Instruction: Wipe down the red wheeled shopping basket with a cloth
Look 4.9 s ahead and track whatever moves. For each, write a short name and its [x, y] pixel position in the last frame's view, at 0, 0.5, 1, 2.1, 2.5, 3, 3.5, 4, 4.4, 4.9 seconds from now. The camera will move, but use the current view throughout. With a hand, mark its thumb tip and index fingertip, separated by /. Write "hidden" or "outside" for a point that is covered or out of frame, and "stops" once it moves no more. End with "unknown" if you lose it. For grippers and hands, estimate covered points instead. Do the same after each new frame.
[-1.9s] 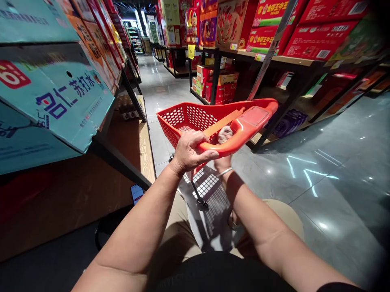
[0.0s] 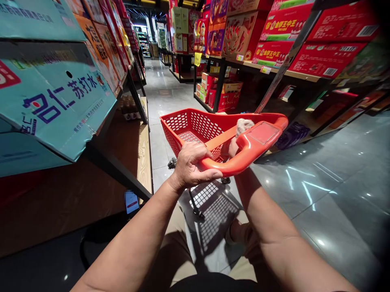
red wheeled shopping basket: [210, 140] [210, 140] [208, 139] [206, 142] [205, 144] [206, 144] [196, 145] [193, 142] [192, 137] [196, 134]
off-white cleaning cloth: hidden hidden [278, 148] [253, 123] [260, 125] [276, 127] [251, 141] [296, 91] [274, 87] [262, 116]
left hand: [226, 174]/[209, 165] [220, 172]/[206, 164] [205, 161]/[213, 152] [217, 161]/[208, 149] [202, 160]/[198, 146] [181, 149]/[181, 135] [233, 159]/[228, 132] [251, 165]/[243, 148] [239, 162]/[233, 146] [229, 161]/[220, 137]

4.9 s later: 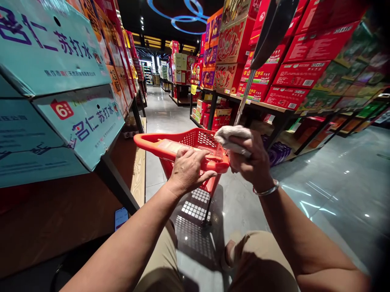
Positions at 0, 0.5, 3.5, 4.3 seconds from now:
red wheeled shopping basket: [190, 150] [192, 148] [189, 152] [210, 158]
off-white cleaning cloth: [232, 139] [221, 165] [220, 151] [212, 160]
left hand: [216, 171]/[209, 153] [206, 172]/[205, 161] [212, 170]/[209, 164] [192, 164]/[189, 161]
right hand: [231, 151]/[225, 141] [221, 178]/[217, 177] [216, 154]/[217, 146] [205, 164]/[203, 155]

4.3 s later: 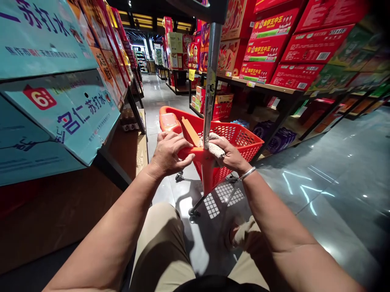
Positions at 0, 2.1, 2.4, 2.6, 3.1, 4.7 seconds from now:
off-white cleaning cloth: [215, 148] [207, 152] [239, 155] [265, 151] [203, 165] [200, 184]
left hand: [193, 153]/[191, 150] [190, 150]/[180, 146] stops
right hand: [208, 153]/[204, 144] [205, 159]/[201, 147] [238, 157]/[234, 150] [262, 150]/[263, 145] [200, 179]/[193, 178] [202, 194]/[194, 188]

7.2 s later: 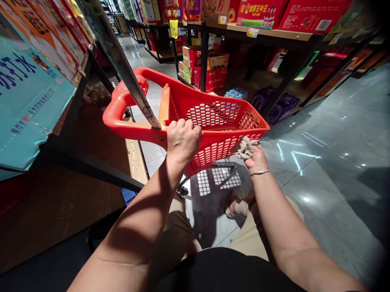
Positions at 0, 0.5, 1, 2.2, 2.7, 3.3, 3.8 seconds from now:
red wheeled shopping basket: [198, 130] [197, 127] [196, 133] [188, 126] [187, 129] [182, 122] [176, 123]
off-white cleaning cloth: hidden [203, 154] [268, 138] [213, 133] [255, 140] [239, 161] [240, 143]
left hand: [199, 130]/[197, 135] [197, 131]/[196, 134] [198, 132]/[193, 136] [203, 139]/[203, 137] [202, 137]/[195, 136] [233, 150]/[230, 140] [225, 151]/[218, 148]

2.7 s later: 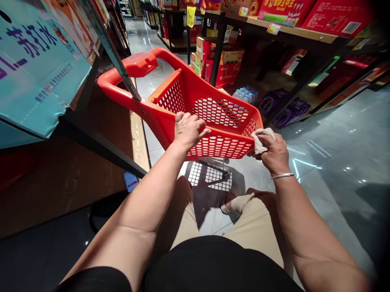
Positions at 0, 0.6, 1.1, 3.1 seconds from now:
red wheeled shopping basket: [196, 120] [192, 113] [186, 114] [183, 118]
off-white cleaning cloth: [262, 140] [242, 159] [247, 140] hidden
left hand: [210, 130]/[203, 129] [239, 147]/[237, 137] [231, 147]/[224, 143] [228, 155]/[216, 151]
right hand: [258, 146]/[256, 137] [235, 157]/[245, 156] [234, 150]/[238, 140] unknown

